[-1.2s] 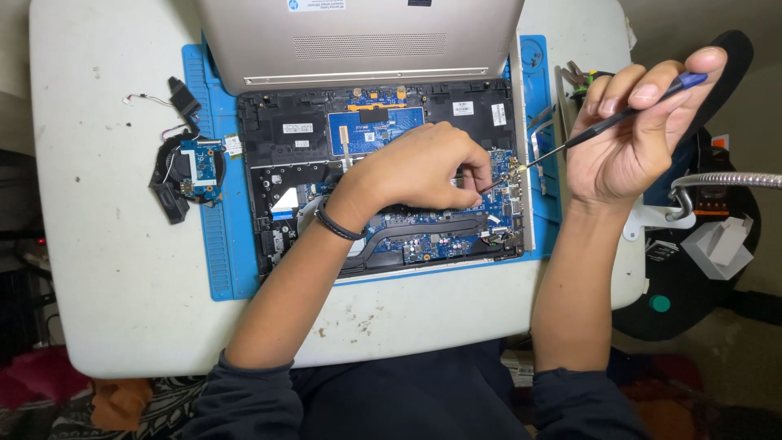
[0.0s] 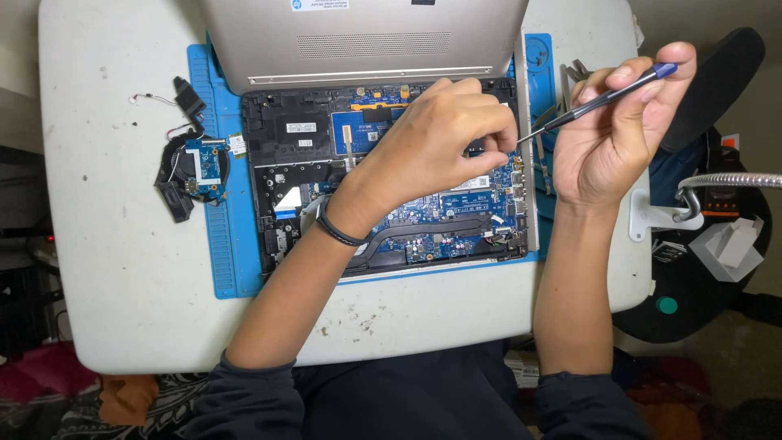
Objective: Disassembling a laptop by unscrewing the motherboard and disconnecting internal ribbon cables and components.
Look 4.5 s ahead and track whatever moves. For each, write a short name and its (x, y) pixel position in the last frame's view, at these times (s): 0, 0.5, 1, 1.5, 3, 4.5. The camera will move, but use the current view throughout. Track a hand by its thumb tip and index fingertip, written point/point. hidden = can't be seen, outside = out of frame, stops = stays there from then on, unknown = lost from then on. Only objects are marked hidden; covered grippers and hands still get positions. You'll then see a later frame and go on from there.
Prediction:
black precision screwdriver with blue cap: (595, 104) (567, 95) (420, 122) (413, 130) (422, 131) (422, 131)
blue laptop motherboard with heat pipe: (439, 210) (439, 210) (439, 210) (439, 210) (434, 205) (413, 158)
left hand: (499, 147)/(497, 153) (480, 131)/(476, 142) (359, 124)/(363, 128) (351, 143)/(356, 131) (364, 189)/(364, 190) (333, 143)/(336, 161)
right hand: (642, 83)/(664, 57) (622, 76)/(637, 54) (464, 126)/(463, 118) (456, 150)/(454, 136) (468, 151)/(474, 161) (497, 114)/(502, 87)

